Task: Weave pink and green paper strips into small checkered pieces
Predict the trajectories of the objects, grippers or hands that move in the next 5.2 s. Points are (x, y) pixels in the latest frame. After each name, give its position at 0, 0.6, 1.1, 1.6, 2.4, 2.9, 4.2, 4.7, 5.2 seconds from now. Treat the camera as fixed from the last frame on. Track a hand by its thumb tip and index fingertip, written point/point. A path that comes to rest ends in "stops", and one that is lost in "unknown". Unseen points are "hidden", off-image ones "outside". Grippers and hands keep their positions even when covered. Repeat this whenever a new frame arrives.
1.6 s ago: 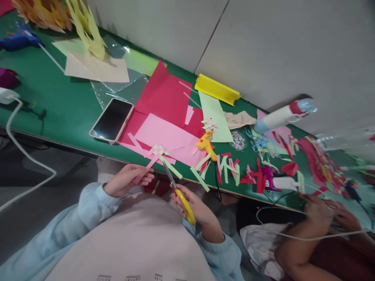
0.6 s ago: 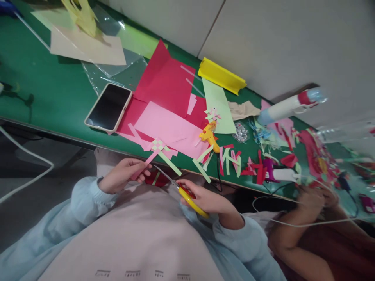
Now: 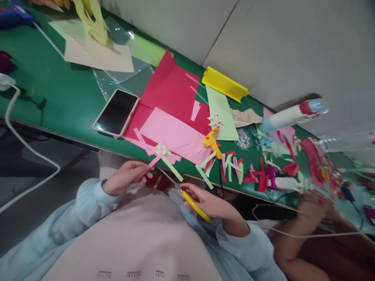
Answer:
yellow and red handled scissors: (183, 193) (184, 186) (181, 185) (177, 186) (176, 183) (176, 183) (176, 179) (173, 179) (171, 178)
pink and green woven paper piece: (162, 150) (161, 150) (162, 153) (163, 154) (163, 154) (163, 154) (160, 156) (157, 158) (156, 158)
left hand: (153, 166)/(154, 170) (154, 168)/(153, 171) (153, 169)/(153, 173) (154, 170)/(153, 176) (153, 170)/(154, 175) (153, 171)/(154, 174) (148, 171)/(149, 175) (145, 172)/(146, 176) (143, 171)/(145, 176)
right hand: (181, 205)/(178, 188) (182, 198)/(179, 182) (177, 201)/(175, 189) (174, 200)/(171, 185) (173, 192)/(170, 184) (172, 193)/(171, 185) (175, 187)/(170, 181) (172, 187)/(167, 181) (170, 186)/(166, 181)

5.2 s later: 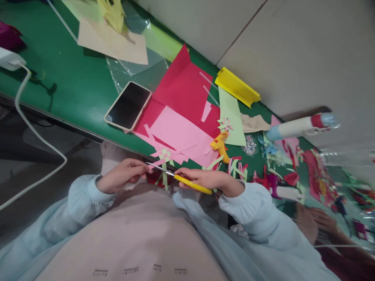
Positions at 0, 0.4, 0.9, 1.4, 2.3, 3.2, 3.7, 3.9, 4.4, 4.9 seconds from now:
yellow and red handled scissors: (179, 178) (179, 177) (179, 177) (178, 177) (177, 177) (176, 177) (176, 178) (178, 179) (181, 186) (190, 197)
pink paper strip offcut: hidden hidden hidden hidden hidden hidden (142, 166) (140, 153) (175, 130) (190, 149)
left hand: (152, 168)/(152, 173) (151, 168)/(152, 173) (151, 168)/(152, 173) (151, 167)/(152, 172) (151, 167)/(152, 172) (151, 167)/(152, 172) (148, 166)/(146, 173) (146, 152)/(143, 159) (170, 132)/(174, 126) (153, 157)/(143, 162)
right hand: (178, 186)/(173, 180) (178, 186)/(174, 180) (178, 185)/(174, 180) (178, 186)/(174, 181) (176, 186)/(174, 182) (175, 186)/(173, 181) (175, 186)/(174, 182) (177, 189)/(175, 183) (179, 198)/(176, 187) (188, 212)/(182, 193)

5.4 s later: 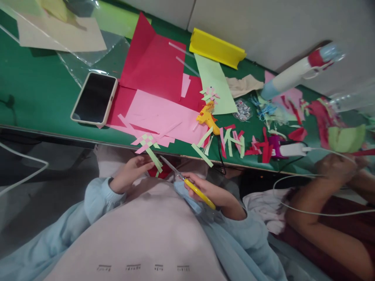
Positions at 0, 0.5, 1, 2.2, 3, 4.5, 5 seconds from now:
yellow and red handled scissors: (187, 181) (188, 178) (201, 168) (184, 178) (186, 186) hidden (187, 188)
pink and green woven paper piece: (147, 141) (148, 142) (160, 143) (158, 143) (168, 152) (169, 162) (169, 163)
left hand: (158, 164)/(160, 161) (160, 161)/(164, 162) (178, 151)/(183, 155) (148, 151)/(148, 156) (169, 166)/(169, 169) (179, 160)/(174, 168) (178, 162)/(171, 173)
right hand: (184, 192)/(180, 179) (184, 189)/(181, 174) (190, 177)/(192, 161) (177, 188)/(176, 175) (180, 195)/(179, 183) unknown

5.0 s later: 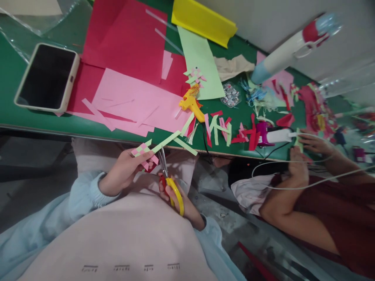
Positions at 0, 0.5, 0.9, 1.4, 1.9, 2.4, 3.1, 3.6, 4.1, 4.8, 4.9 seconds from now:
left hand: (156, 153)/(147, 165) (156, 155)/(152, 167) (156, 155)/(155, 164) (157, 156)/(157, 164) (157, 156)/(157, 164) (156, 156)/(156, 165) (155, 154)/(156, 162) (155, 154)/(156, 163) (154, 154)/(156, 163) stops
right hand: (165, 184)/(159, 179) (165, 179)/(159, 181) (165, 178)/(159, 184) (165, 177)/(159, 183) (164, 178)/(159, 180) (165, 178)/(159, 181) (163, 178)/(157, 182) (162, 179)/(158, 183) (161, 178)/(158, 188) (161, 181)/(158, 185) (161, 180)/(159, 184)

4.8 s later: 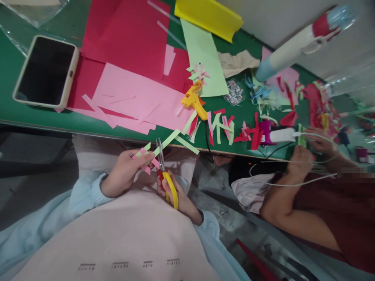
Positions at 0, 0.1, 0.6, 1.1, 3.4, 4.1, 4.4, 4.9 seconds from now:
yellow and red handled scissors: (164, 174) (164, 174) (164, 174) (164, 174) (177, 155) (176, 153) stops
pink and green woven paper piece: (146, 157) (146, 157) (146, 157) (146, 157) (148, 116) (144, 113) stops
green paper strip offcut: hidden hidden hidden (171, 139) (161, 120) stops
left hand: (156, 154)/(156, 161) (155, 154)/(154, 161) (155, 154)/(154, 162) (155, 154)/(155, 162) (151, 105)/(155, 106) (121, 128)/(135, 127) (133, 135)/(146, 120) (136, 140)/(148, 125)
right hand: (162, 179)/(160, 183) (163, 178)/(160, 182) (163, 177)/(160, 182) (162, 179)/(159, 180) (175, 156)/(170, 155) (172, 155)/(169, 150) stops

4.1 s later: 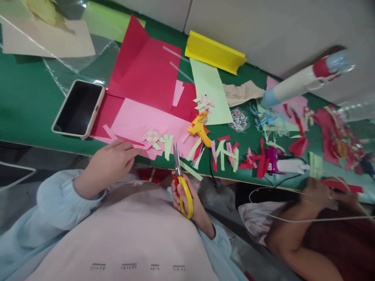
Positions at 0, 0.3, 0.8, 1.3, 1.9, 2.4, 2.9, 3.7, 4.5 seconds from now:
yellow and red handled scissors: (180, 180) (180, 180) (180, 179) (183, 178) (182, 176) (186, 170) (190, 165) (190, 159) (229, 148)
left hand: (132, 156)/(144, 153) (142, 161)/(154, 147) (144, 165)/(156, 150) (143, 167)/(154, 157) (147, 164)/(158, 150) (146, 163)/(157, 150) (145, 147)/(148, 138) (158, 145)/(155, 134) (158, 137)/(161, 123)

